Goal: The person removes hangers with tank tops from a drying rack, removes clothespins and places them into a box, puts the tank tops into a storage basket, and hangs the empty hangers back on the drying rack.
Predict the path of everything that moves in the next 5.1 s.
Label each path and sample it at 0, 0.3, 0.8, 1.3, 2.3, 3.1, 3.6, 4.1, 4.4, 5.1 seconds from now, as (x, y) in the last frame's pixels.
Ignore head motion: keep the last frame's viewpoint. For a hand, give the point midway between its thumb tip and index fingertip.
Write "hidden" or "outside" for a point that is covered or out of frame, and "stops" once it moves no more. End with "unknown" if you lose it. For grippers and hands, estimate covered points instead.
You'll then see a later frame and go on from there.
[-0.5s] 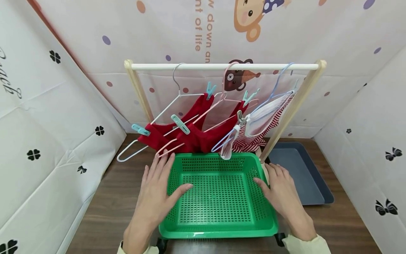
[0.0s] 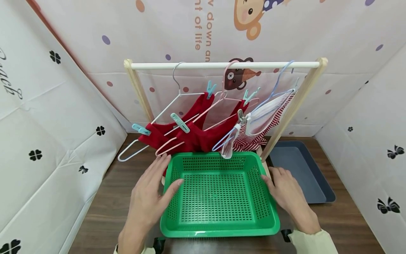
white wire hanger: (180, 95) (180, 95) (180, 95) (180, 95) (180, 95) (180, 95) (176, 93) (170, 92) (167, 96) (165, 108)
red tank top: (169, 134) (169, 134) (169, 134) (169, 134) (169, 135) (169, 135) (167, 134) (164, 136) (162, 139) (158, 149)
blue clothespin: (211, 89) (211, 89) (211, 89) (211, 89) (211, 89) (211, 89) (208, 87) (205, 84) (203, 86) (201, 98)
blue clothespin: (141, 129) (141, 129) (141, 129) (141, 129) (141, 129) (141, 129) (138, 130) (131, 132) (128, 137) (126, 148)
left hand: (176, 169) (173, 170) (156, 167) (136, 155) (143, 140) (142, 139) (137, 138) (129, 140) (127, 145) (125, 155)

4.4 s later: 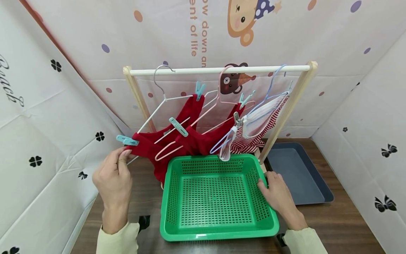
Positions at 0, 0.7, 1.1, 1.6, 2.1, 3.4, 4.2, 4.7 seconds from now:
white wire hanger: (165, 100) (163, 112) (160, 121) (155, 131) (147, 137) (128, 152) (132, 168) (143, 170)
red tank top: (160, 143) (157, 153) (156, 159) (152, 164) (146, 167) (135, 176) (143, 184) (156, 182)
blue clothespin: (200, 90) (198, 102) (194, 110) (189, 119) (185, 124) (168, 143) (172, 161) (185, 163)
blue clothespin: (128, 141) (126, 152) (123, 159) (118, 166) (111, 170) (94, 183) (96, 195) (108, 193)
left hand: (127, 148) (124, 159) (121, 166) (116, 174) (109, 177) (92, 191) (94, 203) (108, 200)

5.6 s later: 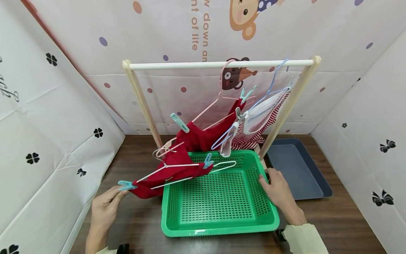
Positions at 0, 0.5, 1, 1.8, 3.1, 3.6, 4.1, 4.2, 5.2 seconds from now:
white wire hanger: (166, 167) (181, 161) (200, 161) (223, 162) stops
red tank top: (171, 174) (181, 167) (190, 167) (202, 170) stops
blue clothespin: (208, 162) (223, 158) (241, 161) (264, 166) (258, 164) stops
blue clothespin: (128, 186) (142, 177) (159, 172) (182, 169) stops
left hand: (126, 191) (142, 181) (158, 176) (180, 174) stops
right hand: (264, 175) (265, 176) (264, 176) (263, 175) (262, 176) (263, 180) (275, 174) (276, 172) (263, 162)

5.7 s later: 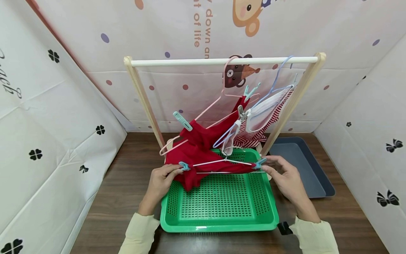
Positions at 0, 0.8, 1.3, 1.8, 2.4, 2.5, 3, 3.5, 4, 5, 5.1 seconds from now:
blue clothespin: (260, 164) (261, 164) (261, 164) (264, 162) (272, 159) (273, 158) (284, 156) (292, 158) (293, 162) (292, 176) (291, 177)
right hand: (266, 164) (267, 164) (268, 164) (272, 162) (281, 159) (282, 159) (292, 155) (297, 156) (296, 161) (293, 178) (293, 179)

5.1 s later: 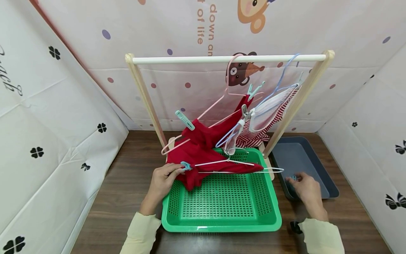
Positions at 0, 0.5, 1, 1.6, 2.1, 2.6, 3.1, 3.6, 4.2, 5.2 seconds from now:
blue clothespin: (294, 178) (291, 181) (290, 182) (290, 182) (291, 183) (292, 188) stops
right hand: (296, 179) (295, 182) (295, 184) (295, 184) (295, 183) (297, 173) (295, 163) (281, 161) (259, 162) (224, 171)

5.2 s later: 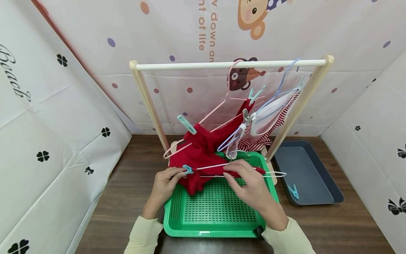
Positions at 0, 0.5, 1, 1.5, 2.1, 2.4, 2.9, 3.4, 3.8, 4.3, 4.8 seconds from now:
red tank top: (206, 172) (201, 174) (192, 183) (228, 171) (225, 170) (225, 170) (224, 170) (225, 169) (224, 170) (226, 170) (228, 171)
right hand: (225, 175) (209, 177) (195, 175) (185, 176) (182, 174) (183, 174) (183, 173) (183, 172) (183, 171) (183, 174) (185, 177)

